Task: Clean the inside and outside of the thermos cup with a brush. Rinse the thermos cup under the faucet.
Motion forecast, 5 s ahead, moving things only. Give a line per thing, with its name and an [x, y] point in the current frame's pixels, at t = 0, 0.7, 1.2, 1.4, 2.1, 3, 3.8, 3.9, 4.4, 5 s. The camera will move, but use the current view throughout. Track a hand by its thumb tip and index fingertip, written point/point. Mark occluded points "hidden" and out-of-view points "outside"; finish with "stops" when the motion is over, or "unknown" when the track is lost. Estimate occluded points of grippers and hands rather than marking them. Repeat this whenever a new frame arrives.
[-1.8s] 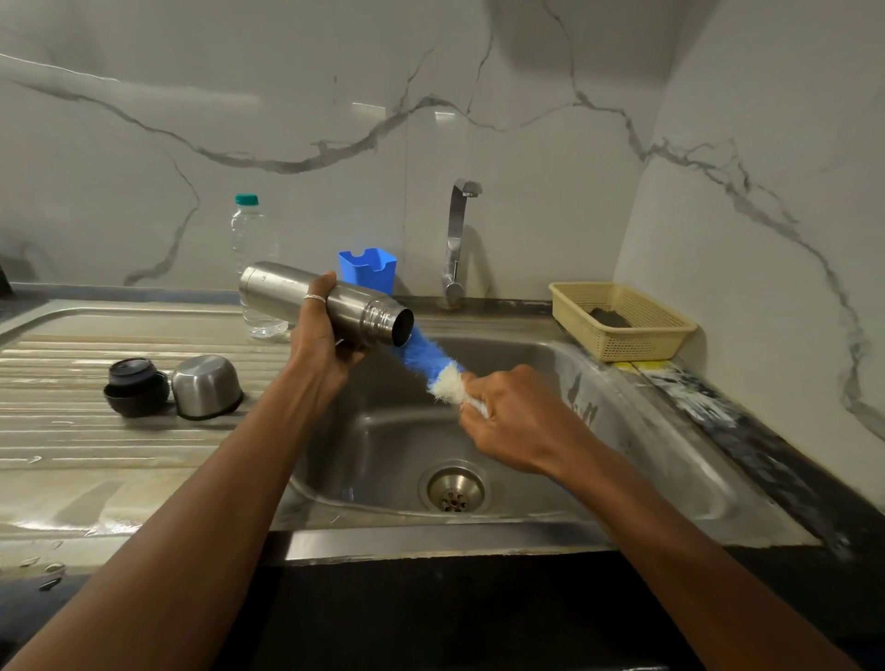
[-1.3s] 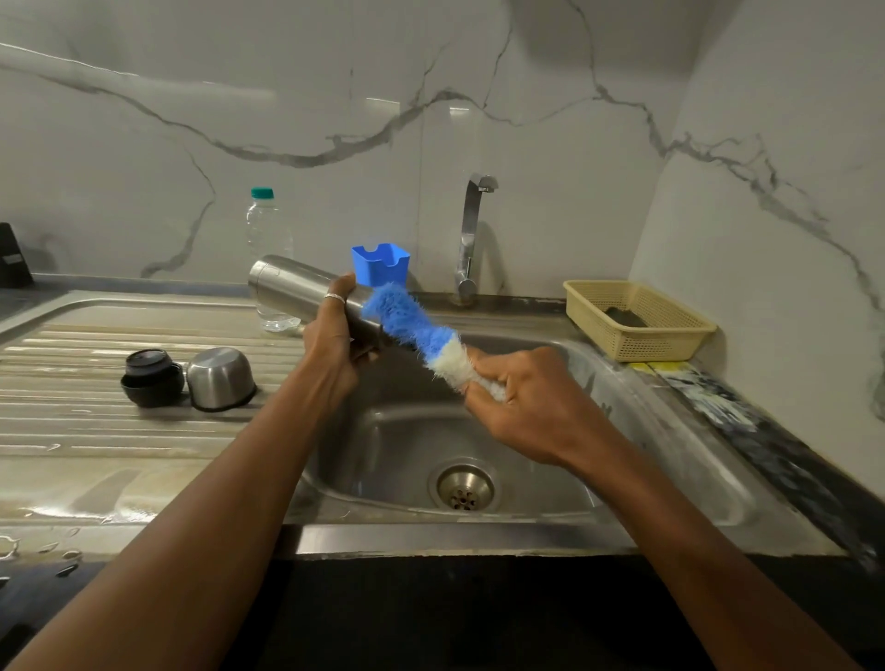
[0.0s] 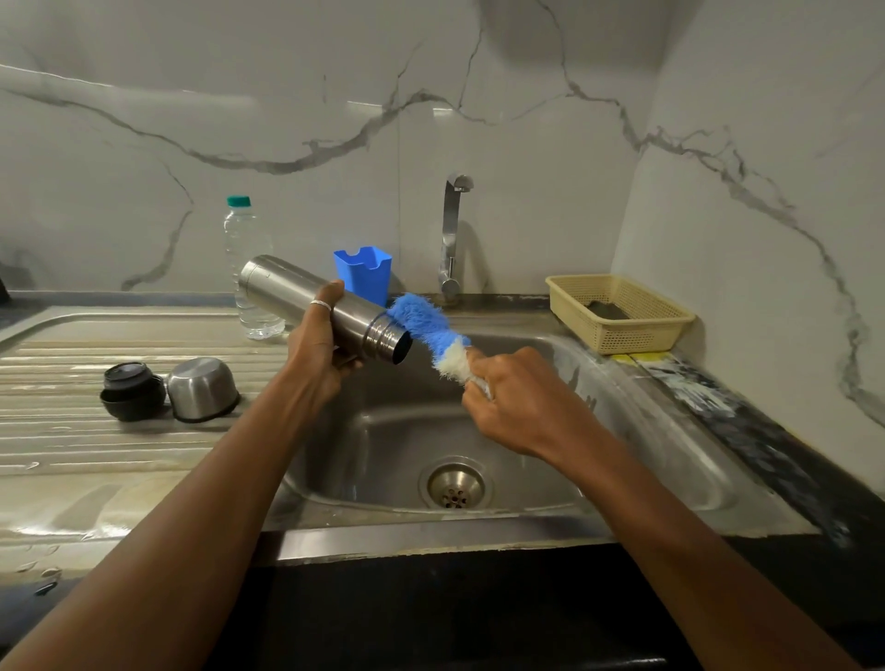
stainless steel thermos body: [324, 309] [322, 310] [349, 325] [361, 332] [362, 341] [398, 345] [391, 339] [390, 339] [390, 337] [377, 329]
blue and white bottle brush: [455, 361] [463, 368] [481, 372] [483, 374] [478, 296] [375, 217] [380, 229] stops
chrome faucet lever: [448, 284] [448, 284] [448, 284] [448, 284] hidden hidden hidden hidden [446, 272] [440, 261]
left hand: [347, 288]/[346, 308] [343, 285]/[346, 303] [362, 292]/[370, 316] [374, 300]/[377, 324] [376, 304]/[377, 330] [399, 309]/[412, 338] [390, 301]/[407, 332] [390, 302]/[405, 332] [388, 305]/[401, 333] [385, 299]/[406, 320]
right hand: [467, 373]/[459, 350] [473, 383]/[470, 363] [492, 385]/[492, 358] [492, 391]/[492, 355] [510, 317]/[505, 280] [379, 197]/[374, 202] [384, 248]/[387, 247] [418, 260]/[430, 274] [441, 277]/[445, 278] [440, 262]/[439, 301]

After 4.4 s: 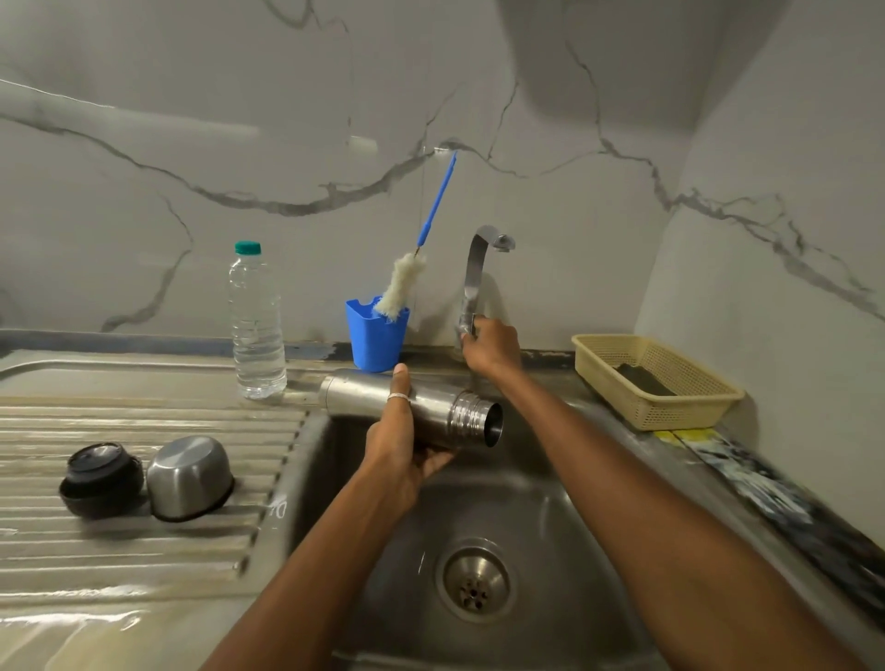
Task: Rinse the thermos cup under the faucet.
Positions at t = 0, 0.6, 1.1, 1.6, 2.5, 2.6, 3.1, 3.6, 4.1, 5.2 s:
stainless steel thermos body: [411, 408] [398, 399] [426, 405] [458, 454] [482, 406] [470, 401] [485, 418] [486, 413] [486, 420] [474, 412]
left hand: [412, 372]/[422, 401] [410, 367]/[430, 389] [444, 371]/[477, 414] [496, 440]/[453, 406] [463, 372]/[494, 393] [458, 363]/[486, 379] [457, 372]/[499, 403] [463, 381]/[499, 413] [495, 456]/[486, 423] [440, 483]/[424, 448]
right hand: [464, 335]/[466, 336] [474, 328]/[468, 368] [480, 343]/[488, 352] [478, 339]/[474, 364] [466, 378]/[495, 346] [466, 373]/[485, 339] [473, 367]/[475, 386] [480, 353]/[479, 373] [459, 385]/[489, 367] [444, 395]/[472, 391]

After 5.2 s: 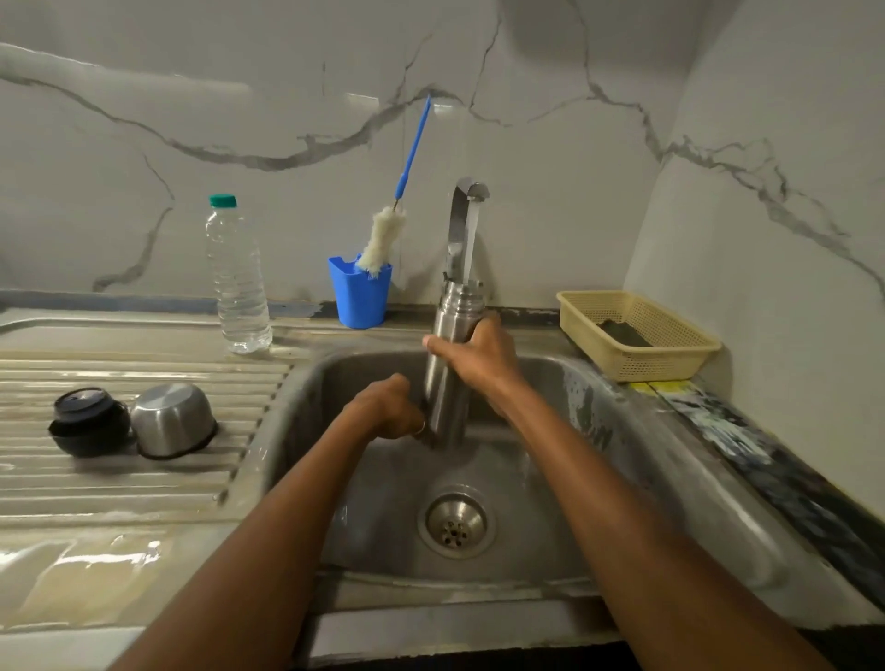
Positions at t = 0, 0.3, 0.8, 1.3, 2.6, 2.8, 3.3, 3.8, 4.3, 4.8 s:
stainless steel thermos body: [451, 364] [446, 384] [447, 402] [446, 402] [453, 369] [448, 377] [461, 388] [453, 369] [447, 360] [426, 339]
left hand: [419, 431]/[406, 400] [434, 438]/[416, 419] [441, 431]/[405, 385] [446, 436]/[406, 385] [453, 377]/[418, 323] [460, 358]/[414, 307] [454, 323]/[436, 308] [442, 324]/[445, 341] [461, 331]/[429, 318] [402, 316]/[382, 329]
right hand: [421, 347]/[450, 344] [417, 356]/[443, 349] [420, 373]/[444, 367] [422, 370]/[447, 364] [469, 373]/[466, 388] [478, 371]/[478, 397] [436, 369]/[441, 350] [427, 331]/[450, 336] [428, 348]/[442, 313] [480, 327]/[480, 350]

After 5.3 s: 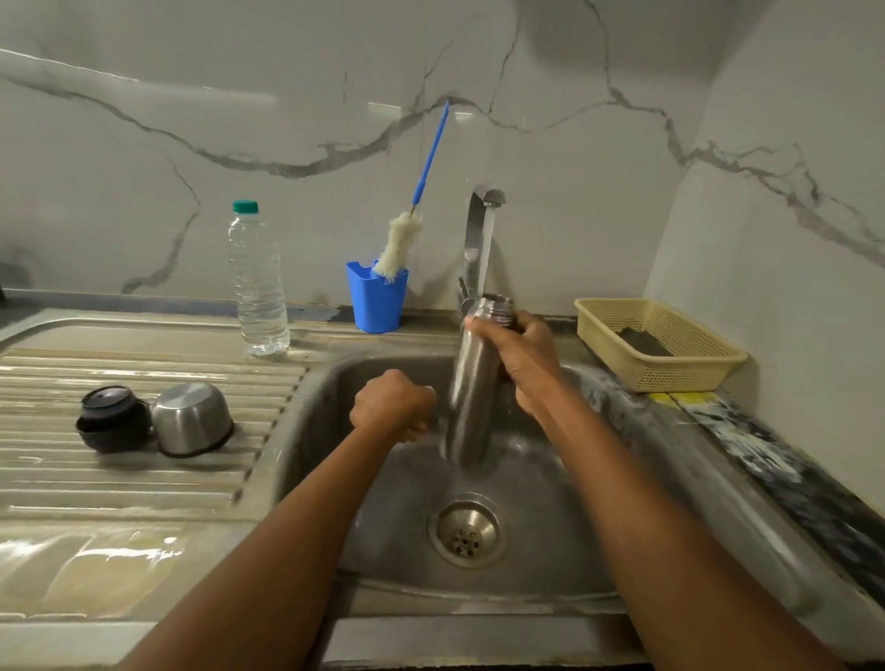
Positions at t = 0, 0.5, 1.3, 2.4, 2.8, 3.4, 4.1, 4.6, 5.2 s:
stainless steel thermos body: [476, 380] [468, 411] [498, 421] [461, 400] [469, 353] [469, 386] [464, 389] [472, 377] [477, 380]
left hand: [430, 384]/[419, 413] [421, 396]/[413, 408] [420, 394]/[409, 398] [456, 377]/[434, 362] [459, 337]/[430, 306] [459, 279]/[454, 326] [446, 229]/[465, 281] [449, 289]/[463, 318] [500, 344]/[468, 316]
right hand: [466, 319]/[483, 317] [440, 347]/[453, 339] [445, 368]/[464, 357] [512, 375]/[511, 387] [507, 374]/[493, 392] [440, 378]/[453, 350] [434, 376]/[466, 349] [447, 369]/[474, 338] [456, 361]/[498, 325]

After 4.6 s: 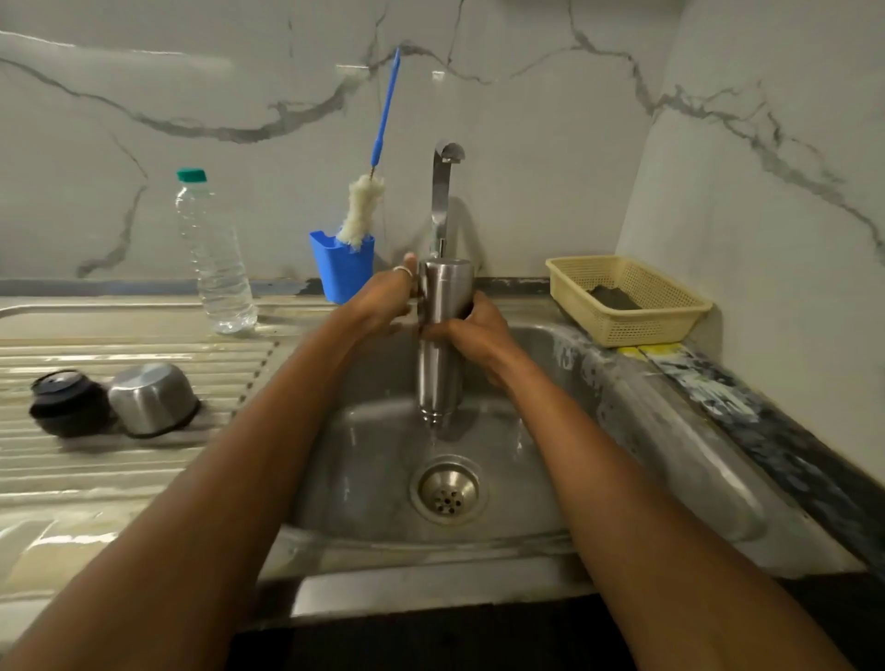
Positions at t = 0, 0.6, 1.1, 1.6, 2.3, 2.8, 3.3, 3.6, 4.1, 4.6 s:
stainless steel thermos body: [442, 342] [444, 344] [433, 326] [420, 317] [244, 243] outside outside outside outside outside
left hand: [413, 253]/[431, 282] [463, 304]/[431, 279] [459, 283]/[416, 248] [440, 266]/[401, 236] [250, 162]/[238, 153] outside outside outside outside outside
right hand: [416, 335]/[443, 303] [420, 325]/[463, 287] [395, 319]/[455, 264] [377, 366]/[444, 294] [194, 307]/[287, 263] outside outside outside outside outside

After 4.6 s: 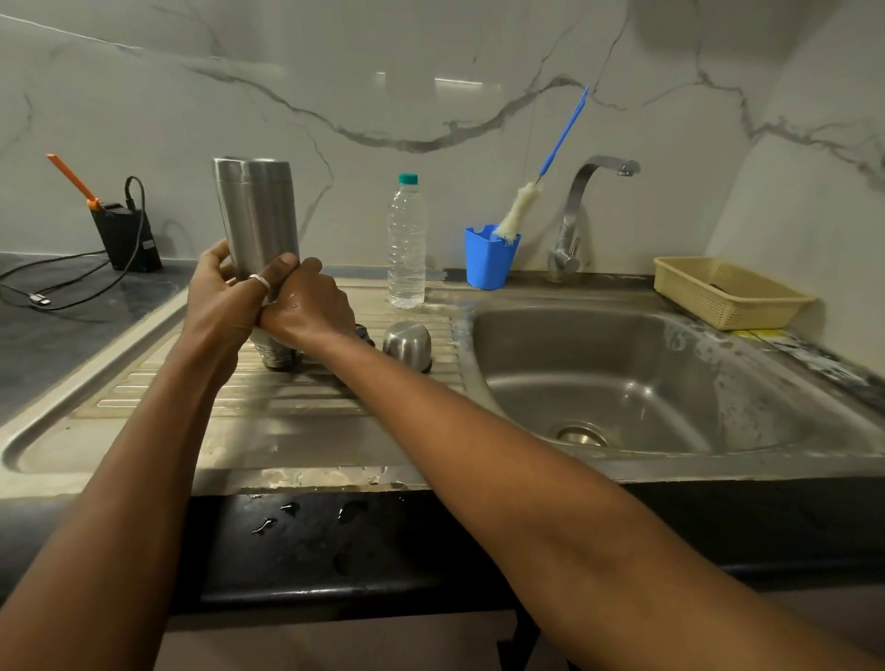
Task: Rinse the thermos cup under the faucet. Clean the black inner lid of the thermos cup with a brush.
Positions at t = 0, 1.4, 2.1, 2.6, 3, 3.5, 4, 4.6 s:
stainless steel thermos body: [264, 263] [369, 304] stops
blue and white bottle brush: [517, 209] [517, 209] [517, 209] [517, 206] [547, 156] [533, 160] [521, 156] [536, 146]
black inner thermos lid: [362, 336] [494, 248] [524, 289] [515, 300] stops
left hand: [291, 257]/[244, 237] [494, 221]/[470, 228] [540, 271]/[542, 278] [531, 282]/[524, 288] [537, 282]/[528, 288] stops
right hand: [249, 301]/[296, 283] [505, 228]/[511, 228] [542, 222]/[558, 241] [516, 193]/[518, 202] [550, 137]/[554, 156] [531, 148]/[539, 156] [522, 146]/[530, 147] [534, 141]/[541, 154]

